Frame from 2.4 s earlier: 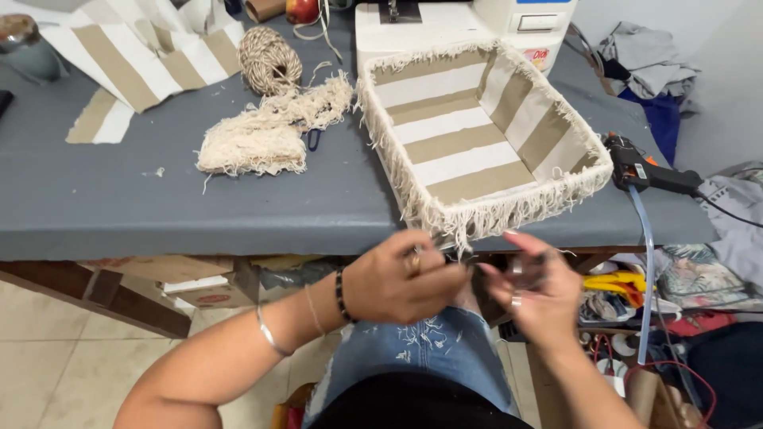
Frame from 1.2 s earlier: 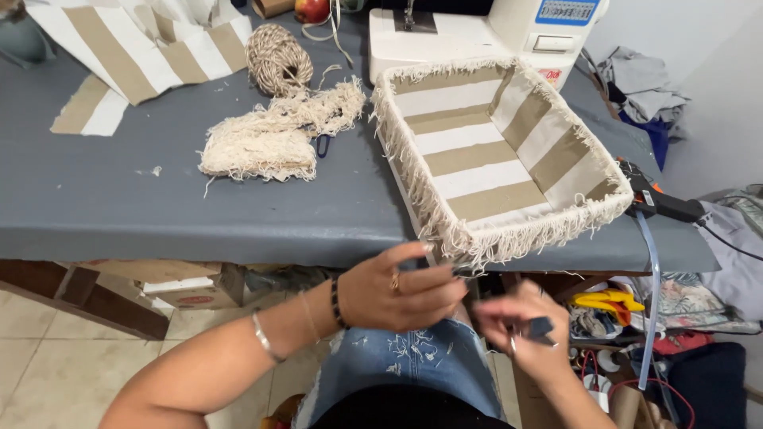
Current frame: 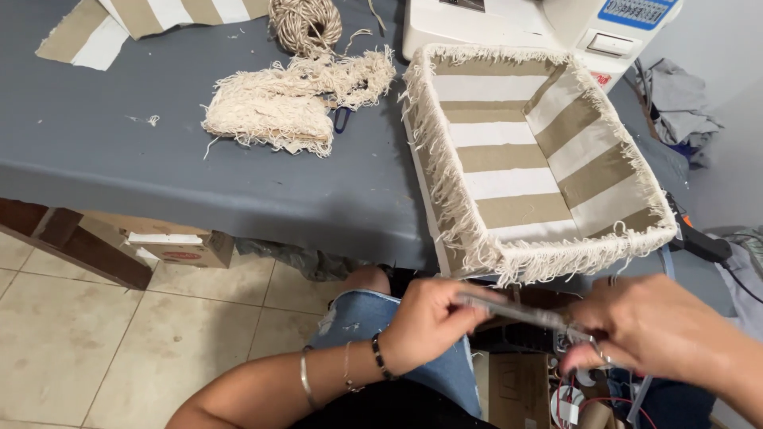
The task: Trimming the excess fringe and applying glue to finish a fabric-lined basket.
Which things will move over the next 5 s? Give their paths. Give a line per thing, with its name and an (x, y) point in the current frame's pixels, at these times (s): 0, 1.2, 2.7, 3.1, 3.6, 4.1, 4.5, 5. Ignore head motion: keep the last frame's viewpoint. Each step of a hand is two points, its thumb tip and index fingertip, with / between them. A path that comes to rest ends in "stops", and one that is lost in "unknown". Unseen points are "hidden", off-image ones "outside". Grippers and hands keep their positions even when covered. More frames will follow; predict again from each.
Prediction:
striped fabric basket with fringe: (531, 161) (541, 158) (514, 169) stops
metal scissors: (548, 322) (605, 280) (612, 406) (625, 412) (609, 369) (579, 357) (609, 378) (583, 339)
left hand: (484, 316)/(495, 310) (517, 258)/(532, 260) (535, 247)/(511, 251) (578, 325)/(560, 289) (551, 308)/(547, 314) (532, 322)/(531, 324) (540, 306)/(518, 287) (518, 290)/(502, 306)
right hand: (564, 368)/(591, 343) (552, 283)/(570, 270) outside/(582, 426) outside (604, 414)/(644, 401) (585, 408)/(635, 405) outside/(631, 422) (572, 380)/(634, 375)

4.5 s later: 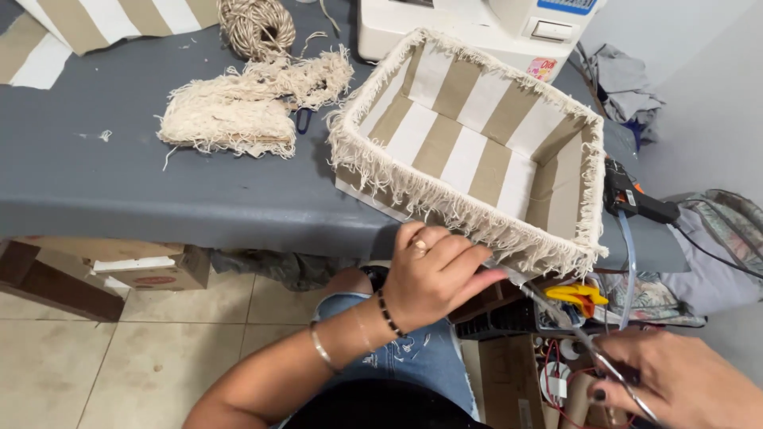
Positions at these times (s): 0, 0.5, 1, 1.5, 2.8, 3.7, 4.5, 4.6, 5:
metal scissors: (579, 336) (552, 302) (564, 330) (532, 292) (516, 297) (482, 263) (464, 256) (466, 256) (459, 252)
left hand: (505, 271)/(483, 255) (482, 257)/(470, 274) (471, 273)/(444, 246) (444, 239)/(442, 252) (429, 253)/(422, 249) (392, 214)/(393, 219) (352, 194)/(359, 201) (356, 198)/(356, 195) (352, 201)/(357, 205)
right hand: (588, 385)/(603, 375) (545, 342)/(601, 329) (571, 372)/(590, 351) (533, 333)/(577, 327) (517, 342)/(559, 341) (475, 302)/(524, 305) (449, 293)/(495, 301) (451, 293)/(497, 299) (451, 289)/(504, 288)

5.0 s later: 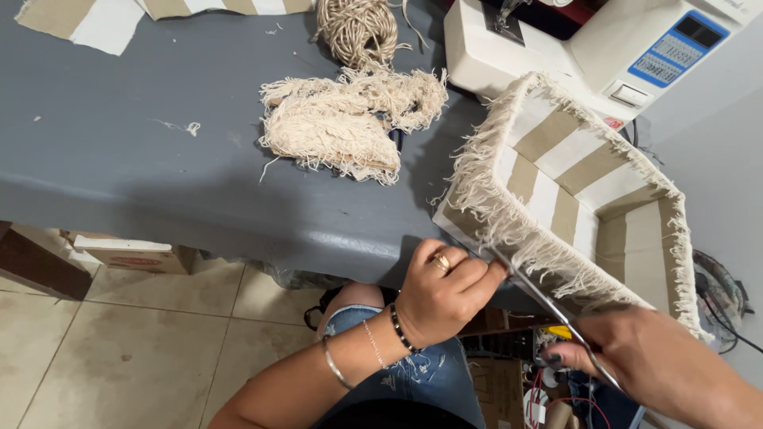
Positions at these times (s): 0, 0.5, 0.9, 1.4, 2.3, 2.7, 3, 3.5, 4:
striped fabric basket with fringe: (569, 205) (569, 205) (569, 205) (569, 205) (582, 218) stops
metal scissors: (560, 317) (584, 331) (548, 302) (531, 290) (652, 300) (739, 338) (581, 368) (587, 354) (602, 381)
left hand: (501, 266)/(500, 269) (517, 267)/(479, 237) (489, 242)/(473, 255) (475, 238)/(475, 248) (544, 239)/(513, 250) (600, 352)/(592, 339) (584, 349)/(567, 354) (555, 347)/(552, 356) (532, 373)/(487, 343)
right hand: (554, 356)/(608, 363) (574, 370)/(608, 388) (535, 336)/(582, 348) (519, 324)/(578, 334) (657, 326)/(664, 310) (692, 348)/(699, 326) (574, 413)/(564, 366) (589, 398)/(613, 373) (609, 423)/(604, 396)

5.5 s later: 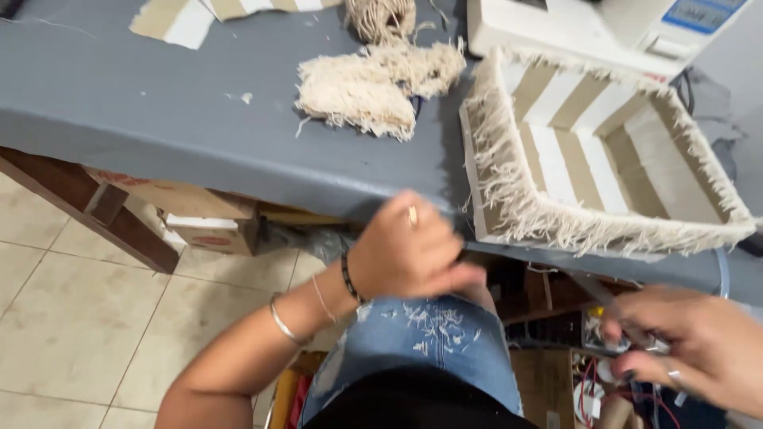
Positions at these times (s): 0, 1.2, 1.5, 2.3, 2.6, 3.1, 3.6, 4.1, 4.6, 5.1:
metal scissors: (626, 319) (663, 331) (643, 313) (674, 327) (643, 309) (626, 316) (621, 301) (610, 304) (631, 319) (581, 277)
left hand: (488, 271)/(460, 243) (597, 263)/(571, 264) (587, 265)/(579, 261) (587, 273)/(578, 266) (582, 274)/(574, 271) (585, 287)/(571, 278) (577, 266)/(577, 269) (563, 274)/(567, 274) (548, 246)/(527, 217) (524, 224)/(522, 229)
right hand: (615, 363)/(606, 324) (671, 373)/(680, 357) (659, 361)/(691, 345) (685, 365)/(692, 361) (653, 352)/(685, 339) (640, 356)/(691, 347) (626, 344)/(676, 337) (612, 346)/(660, 340) (628, 358)/(658, 361) (576, 312)/(629, 313)

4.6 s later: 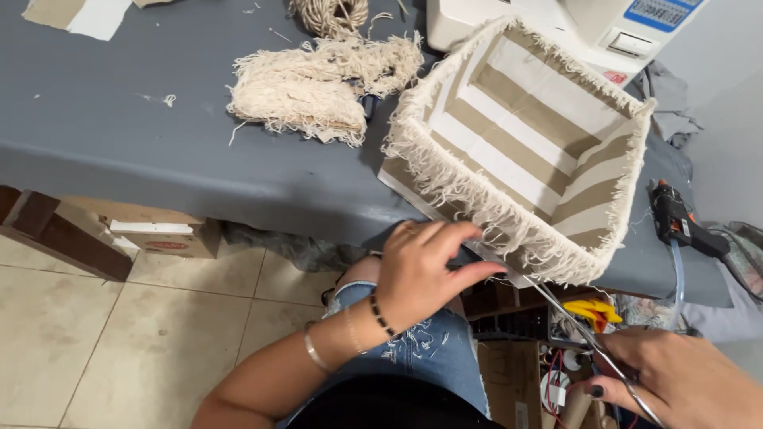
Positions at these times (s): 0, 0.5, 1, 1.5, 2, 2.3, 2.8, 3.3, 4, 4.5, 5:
striped fabric basket with fringe: (520, 153) (520, 153) (520, 153) (520, 153) (520, 153) (530, 152) (548, 160) stops
metal scissors: (587, 336) (537, 295) (545, 328) (521, 284) (527, 312) (597, 284) (653, 346) (575, 321) (564, 341) (569, 312) (536, 296)
left hand: (499, 273)/(478, 239) (474, 249)/(472, 254) (450, 279)/(439, 254) (444, 229)/(445, 226) (435, 274)/(428, 265) (440, 178)/(457, 144) (519, 273)/(511, 258) (499, 275)/(500, 264) (481, 303)/(474, 292) (465, 247)/(466, 253) (461, 259)/(457, 260)
right hand: (583, 380)/(613, 378) (532, 333)/(584, 332) (546, 373)/(583, 377) (514, 322)/(559, 333) (523, 357)/(559, 347) (570, 335)/(592, 279) (632, 395)/(632, 389) (576, 366)/(592, 340) (571, 385)/(583, 333) (568, 354)/(573, 317) (533, 339)/(576, 329)

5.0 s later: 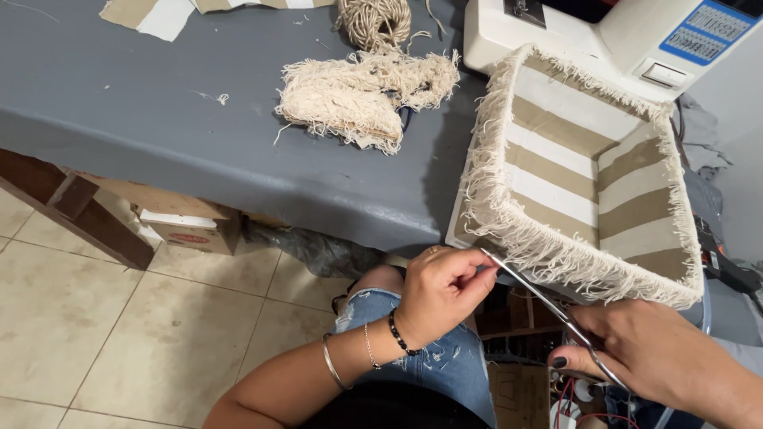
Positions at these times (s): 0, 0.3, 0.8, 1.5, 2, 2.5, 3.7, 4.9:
metal scissors: (560, 315) (557, 335) (722, 295) (726, 293) (680, 287) (676, 347) (570, 339) (596, 329)
left hand: (492, 268)/(488, 269) (487, 296)/(488, 294) (541, 233)/(570, 236) (538, 171)/(554, 146) (515, 219)/(512, 186) (516, 283)/(536, 289) (552, 293)/(537, 273) (545, 246)/(543, 240)
right hand: (556, 356)/(600, 351) (549, 377)/(582, 365) (674, 315)/(674, 271) (667, 309)/(700, 261) (645, 308)/(688, 253) (613, 356)/(620, 332) (565, 372)/(541, 375) (595, 374)/(590, 344)

